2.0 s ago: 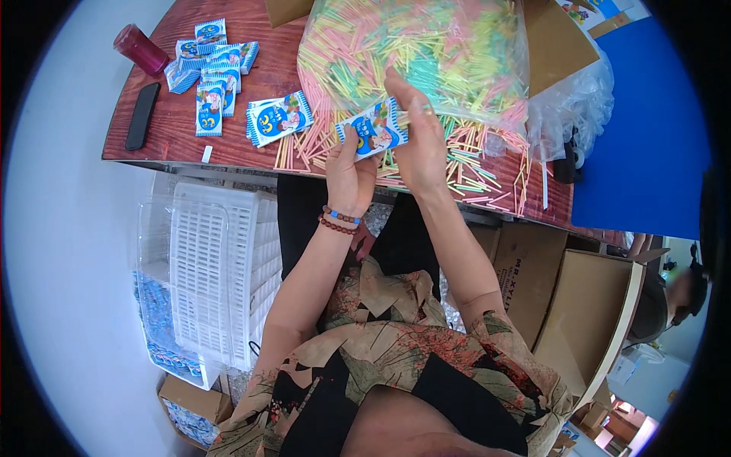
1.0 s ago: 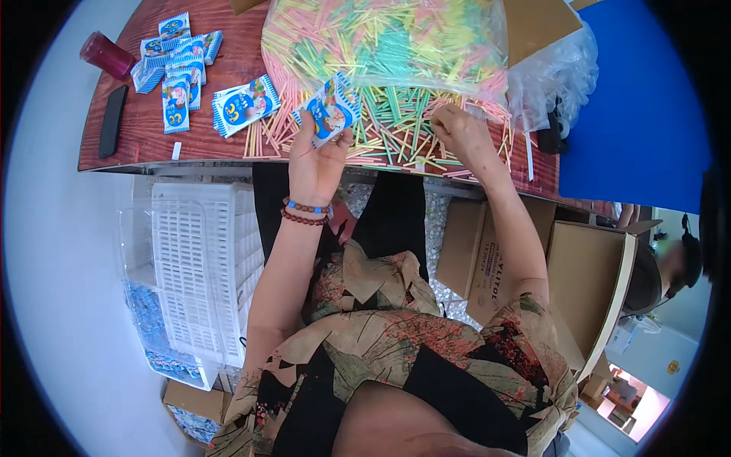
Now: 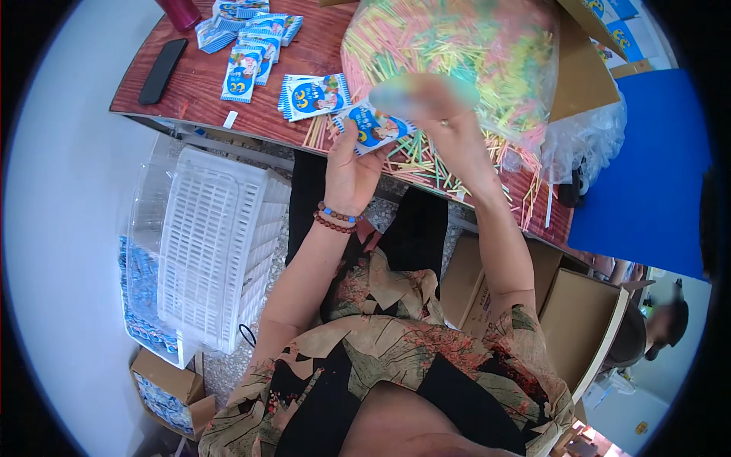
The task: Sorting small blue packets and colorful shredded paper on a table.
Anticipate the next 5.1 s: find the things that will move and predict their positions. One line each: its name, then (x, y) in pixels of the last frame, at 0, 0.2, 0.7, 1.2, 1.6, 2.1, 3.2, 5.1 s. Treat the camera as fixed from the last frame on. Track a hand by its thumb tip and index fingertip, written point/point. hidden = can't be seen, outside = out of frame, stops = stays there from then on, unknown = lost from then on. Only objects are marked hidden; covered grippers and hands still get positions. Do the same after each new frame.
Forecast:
blue and white candy packet: (372, 126) (351, 121) (243, 80) (236, 78) stops
blue and white candy packet: (318, 96) (318, 96) (318, 96) (318, 96) (309, 86) (306, 87) (361, 175) (377, 181)
left hand: (348, 119)/(368, 109) (334, 118)/(348, 106) (230, 106)/(213, 98) (267, 97)/(247, 87) (295, 91)/(276, 93) (283, 86)/(291, 98) (332, 166)/(348, 166) (352, 171)/(366, 172)
right hand: (404, 115)/(397, 104) (377, 112)/(373, 100) (245, 63)/(257, 56) (321, 72)/(323, 65) (349, 103)/(347, 93) (357, 91)/(351, 90) (412, 168)/(406, 159) (447, 144)/(449, 124)

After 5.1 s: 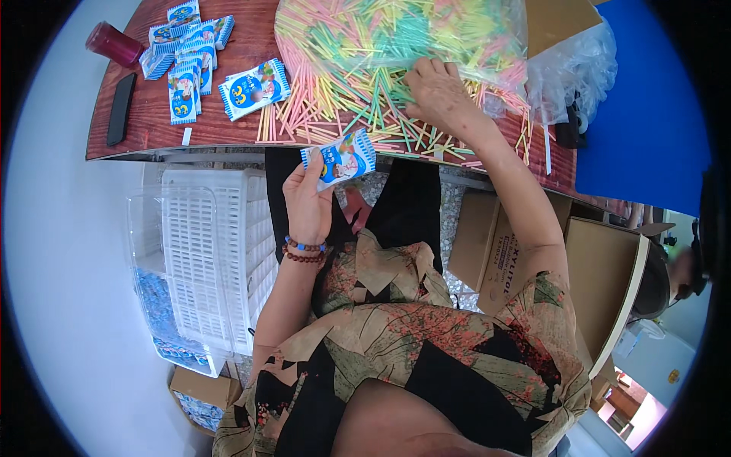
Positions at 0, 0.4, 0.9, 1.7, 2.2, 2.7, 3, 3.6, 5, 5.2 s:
blue and white candy packet: (340, 160) (335, 162) (336, 161) (340, 159) (349, 131) (341, 130) (332, 122) (262, 120) (179, 102) (179, 102)
blue and white candy packet: (255, 89) (255, 89) (255, 89) (255, 89) (255, 89) (255, 89) (255, 89) (255, 89) (244, 80) (231, 80)
bunch of green candy straws: hidden hidden (431, 79) (411, 92) (429, 89) (391, 107) (364, 103) hidden hidden hidden
left hand: (313, 155)/(329, 153) (308, 159)/(322, 155) (308, 158)/(323, 155) (313, 155)/(327, 151) (314, 132)/(337, 128) (313, 131)/(334, 125) (305, 125)/(324, 113) (248, 132)/(263, 109) (230, 90)/(221, 95) (214, 89)/(209, 88)
right hand: (415, 102)/(412, 81) (422, 101)/(419, 92) (427, 90)/(421, 77) (406, 91)/(399, 88) (449, 74)/(429, 68) (404, 95)/(392, 84) (372, 95)/(353, 73) (277, 116)/(274, 94) (284, 82)/(281, 69) (280, 73)/(280, 56)

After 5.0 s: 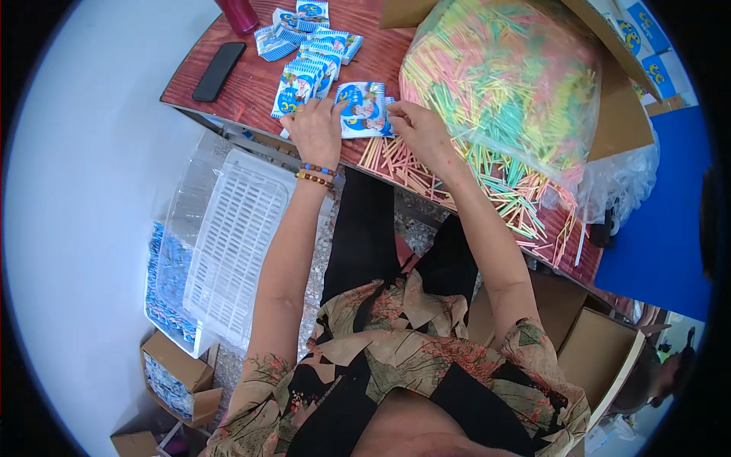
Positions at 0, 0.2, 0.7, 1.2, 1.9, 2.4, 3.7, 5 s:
blue and white candy packet: (361, 103) (355, 99) (398, 184) (411, 201) (413, 202) (429, 208) (409, 202) (416, 204)
left hand: (343, 105)/(331, 105) (337, 99)/(331, 96) (379, 175)/(384, 167) (399, 194)/(402, 188) (392, 190)/(401, 191) (401, 189)/(415, 198) (384, 192)/(396, 199) (391, 194)/(402, 200)
right hand: (394, 119)/(394, 106) (398, 112)/(399, 95) (418, 175)/(416, 176) (428, 196)/(426, 194) (434, 198)/(432, 201) (436, 237)/(433, 213) (507, 229)/(506, 200) (506, 182)/(503, 179)

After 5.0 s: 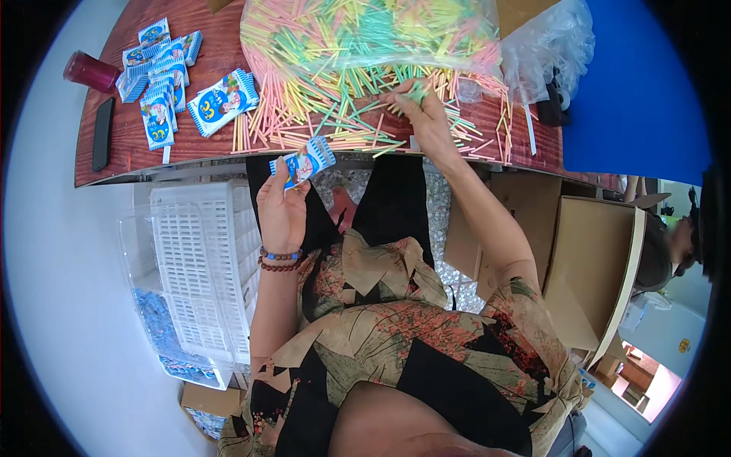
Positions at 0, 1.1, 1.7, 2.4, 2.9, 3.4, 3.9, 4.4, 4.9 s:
blue and white candy packet: (303, 163) (324, 132) (320, 134) (318, 114) (310, 118) (313, 125) (297, 128) (273, 119) (184, 115)
bunch of yellow and green candy straws: (413, 95) (384, 91) (362, 107) hidden hidden hidden hidden hidden hidden
pair of pink and green candy straws: hidden hidden hidden hidden (398, 110) (359, 83) (318, 105) hidden hidden
left hand: (275, 166)/(289, 167) (293, 134)/(313, 136) (292, 134)/(311, 130) (293, 121)/(311, 110) (280, 127)/(299, 115) (285, 130)/(306, 117) (270, 134)/(291, 118) (246, 140)/(263, 112) (170, 158)/(162, 151)
right hand: (400, 94)/(397, 92) (400, 75)/(383, 64) (375, 95)/(365, 86) (413, 54)/(385, 56) (400, 126)/(417, 123) (371, 78)/(368, 71) (318, 113)/(310, 107) (286, 118)/(284, 108) (193, 101)/(192, 93)

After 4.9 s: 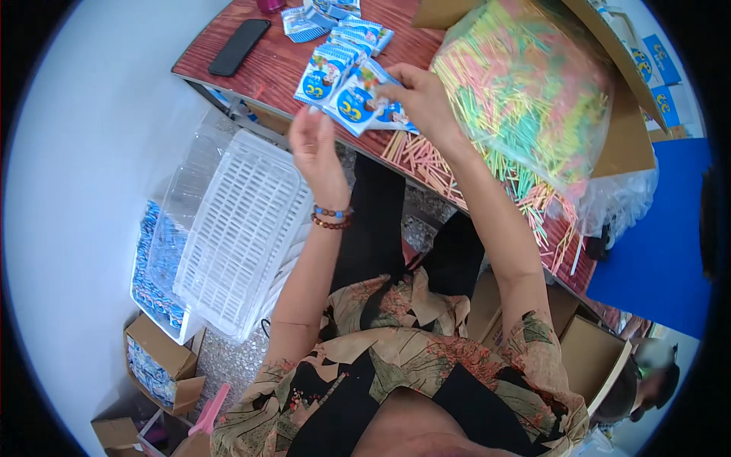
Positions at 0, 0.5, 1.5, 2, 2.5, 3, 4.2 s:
blue and white candy packet: (361, 97) (317, 83) (314, 92) stops
blue and white candy packet: (394, 115) (394, 115) (393, 115) (411, 195) (421, 205) (430, 213) (434, 220)
left hand: (325, 122)/(314, 109) (326, 106)/(298, 84) (390, 106)/(386, 94) (403, 188)/(407, 184) (413, 198)/(421, 195) (424, 205)/(429, 203) (421, 202)/(433, 212)
right hand: (378, 92)/(375, 84) (365, 79)/(369, 63) (418, 106)/(416, 106) (435, 195)/(432, 188) (453, 213)/(449, 209) (455, 214)/(453, 211) (473, 239)/(470, 226)

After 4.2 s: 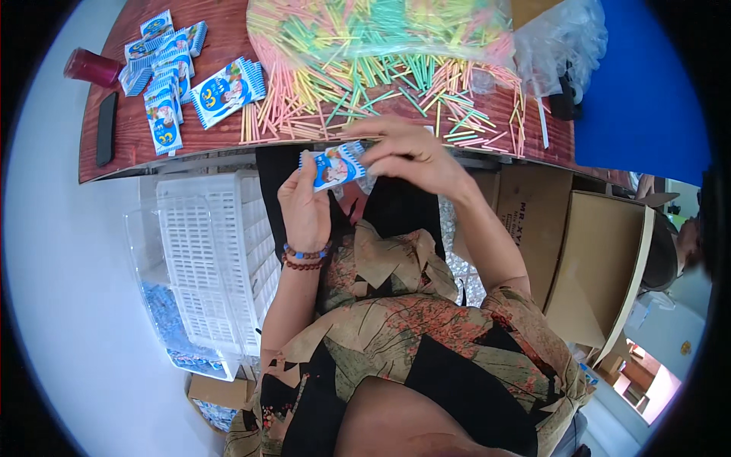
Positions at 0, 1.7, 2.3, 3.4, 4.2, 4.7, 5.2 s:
right hand: (377, 168)/(365, 155) (431, 78)/(415, 61) (424, 95)/(433, 56) (435, 76)/(429, 60) (421, 69)/(418, 61) (414, 72)/(411, 66) (409, 74)/(404, 72)

